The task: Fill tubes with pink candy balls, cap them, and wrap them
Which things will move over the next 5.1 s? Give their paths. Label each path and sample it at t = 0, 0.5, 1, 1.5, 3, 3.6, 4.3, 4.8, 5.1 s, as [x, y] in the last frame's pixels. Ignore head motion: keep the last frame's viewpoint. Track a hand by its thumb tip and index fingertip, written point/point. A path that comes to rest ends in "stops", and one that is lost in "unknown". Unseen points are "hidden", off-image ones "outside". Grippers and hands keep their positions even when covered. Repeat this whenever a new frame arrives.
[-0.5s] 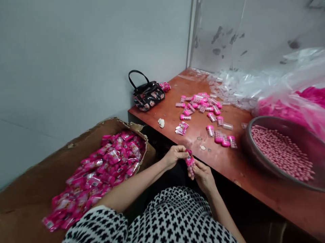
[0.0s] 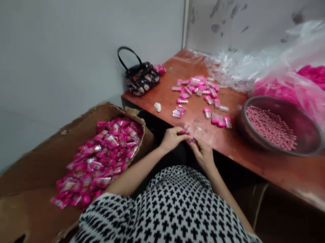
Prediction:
pink-capped candy tube: [192, 140] [192, 148] [191, 147] [184, 152] [205, 130] [205, 130] [205, 133] [200, 133] [199, 132]
pink printed wrapper sleeve: [185, 134] [185, 141] [183, 135] [177, 138] [196, 124] [192, 125] [187, 121] [191, 120] [194, 119]
left hand: [191, 137]/[188, 136] [191, 138]/[188, 140] [186, 140]/[185, 138] [181, 143]/[180, 144] [193, 128]/[195, 128] [193, 123]/[191, 128] [186, 120]/[186, 122] [192, 119]/[190, 124] [195, 119]/[194, 124]
right hand: [191, 144]/[189, 137] [194, 153]/[193, 143] [192, 150]/[189, 143] [187, 157]/[183, 147] [197, 117]/[199, 118] [195, 119]/[195, 119] [205, 133]/[205, 135] [199, 134]/[201, 135] [199, 133]/[200, 134]

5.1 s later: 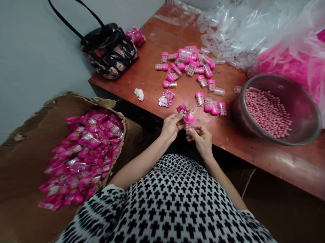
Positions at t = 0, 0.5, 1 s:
left hand: [184, 112]/[183, 117] [191, 118]/[190, 120] [193, 119]/[193, 120]

